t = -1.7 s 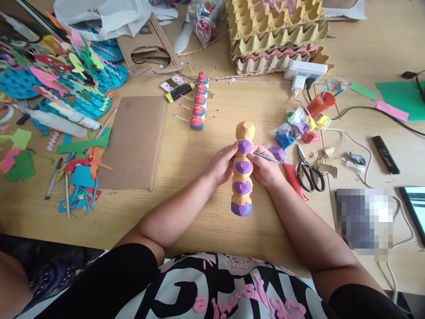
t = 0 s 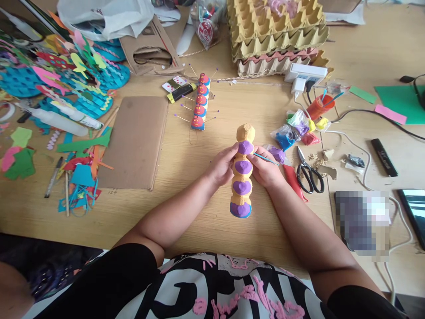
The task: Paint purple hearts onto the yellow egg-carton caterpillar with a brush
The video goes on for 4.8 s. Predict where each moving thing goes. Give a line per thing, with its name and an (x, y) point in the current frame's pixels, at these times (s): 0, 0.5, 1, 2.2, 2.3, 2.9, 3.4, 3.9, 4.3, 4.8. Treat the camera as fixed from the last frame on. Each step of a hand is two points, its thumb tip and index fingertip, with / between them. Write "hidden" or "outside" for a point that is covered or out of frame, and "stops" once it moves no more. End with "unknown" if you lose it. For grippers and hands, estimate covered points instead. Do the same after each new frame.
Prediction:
yellow and purple egg-carton caterpillar: (243, 172) (243, 171) (251, 171) stops
left hand: (241, 136)/(244, 149) (241, 138)/(244, 149) (245, 140)/(246, 150) (248, 152)/(244, 154) (248, 152)/(244, 155) (247, 151)/(243, 155) (246, 150)/(242, 157) (245, 150)/(242, 158) stops

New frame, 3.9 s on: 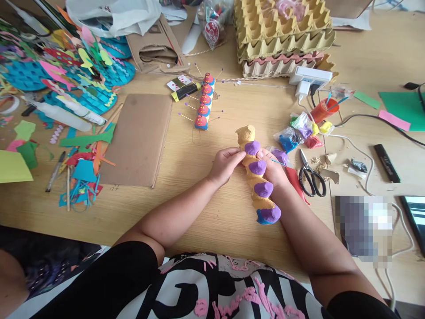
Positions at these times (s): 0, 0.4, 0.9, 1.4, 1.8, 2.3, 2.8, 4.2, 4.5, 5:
yellow and purple egg-carton caterpillar: (257, 175) (255, 175) (254, 175) (256, 174) (254, 175) (255, 174) (254, 175) (253, 175) (245, 172) (244, 171)
left hand: (248, 151)/(245, 159) (248, 151)/(243, 159) (246, 151)/(242, 159) (248, 151)/(245, 158) (249, 151)/(244, 157) (248, 152)/(243, 158) (246, 150)/(242, 159) (245, 144)/(244, 157) (241, 136)/(244, 152) (242, 136)/(246, 152)

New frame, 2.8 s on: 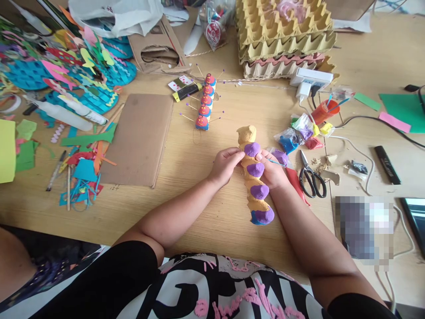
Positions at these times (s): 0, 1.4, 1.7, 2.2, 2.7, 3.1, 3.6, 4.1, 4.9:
yellow and purple egg-carton caterpillar: (255, 175) (253, 176) (245, 173) (245, 172) (245, 174) (245, 175) (247, 175) (248, 176) (252, 170)
left hand: (247, 151)/(242, 160) (246, 144)/(244, 158) (242, 136)/(245, 152) (243, 137)/(247, 152) (247, 145)/(249, 154) (248, 147)/(249, 155) (248, 148)/(246, 156) (250, 147)/(247, 156) (252, 146)/(253, 153)
right hand: (256, 154)/(253, 157) (255, 156)/(252, 157) (252, 158)/(251, 157) (257, 152)/(253, 160) (256, 153)/(252, 161) (256, 153)/(253, 160) (256, 154)/(251, 158) (253, 153)/(254, 160) (261, 144)/(254, 150)

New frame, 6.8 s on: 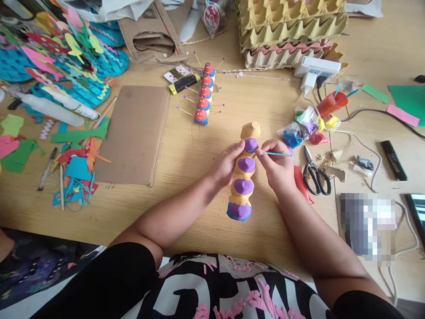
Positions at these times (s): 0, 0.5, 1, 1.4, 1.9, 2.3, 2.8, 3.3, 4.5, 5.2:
thin blue brush: (274, 153) (273, 155) (273, 160) (275, 160) (273, 160) (273, 162) (272, 159) (273, 159) (274, 161) (276, 156)
right hand: (255, 150)/(261, 154) (255, 149)/(257, 154) (253, 151)/(260, 160) (255, 153)/(261, 160) (250, 155)/(259, 161) (248, 155)/(261, 162) (247, 154)/(261, 161) (249, 157)/(261, 161) (249, 155)/(262, 161) (259, 151)/(266, 157)

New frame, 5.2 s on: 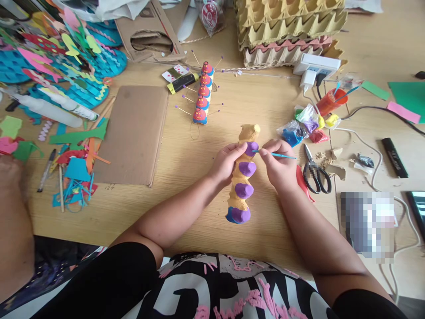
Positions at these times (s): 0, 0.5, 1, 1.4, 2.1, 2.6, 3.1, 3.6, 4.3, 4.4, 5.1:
right hand: (259, 150)/(266, 156) (255, 153)/(259, 155) (250, 154)/(257, 158) (251, 153)/(259, 158) (252, 153)/(260, 157) (247, 153)/(257, 159) (248, 154)/(260, 159) (252, 152)/(261, 157) (252, 155)/(262, 160) (252, 154)/(263, 159) (256, 154)/(263, 157)

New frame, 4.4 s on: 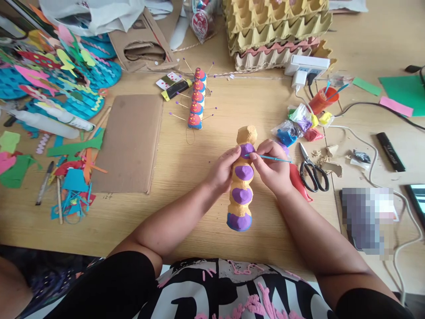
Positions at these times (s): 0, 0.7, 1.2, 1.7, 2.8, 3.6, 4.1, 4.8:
yellow and purple egg-carton caterpillar: (242, 178) (242, 178) (243, 170) (245, 167) (245, 168) stops
left hand: (240, 142)/(243, 150) (242, 141)/(244, 150) (238, 140)/(241, 148) (243, 142)/(242, 154) (249, 144)/(243, 155) (250, 142)/(243, 154) stops
right hand: (245, 156)/(257, 160) (249, 156)/(258, 159) (263, 141)/(256, 150) (253, 149)/(251, 155) (253, 148)/(250, 155) (250, 149)/(248, 154) (251, 148)/(249, 154) (248, 151)/(247, 153)

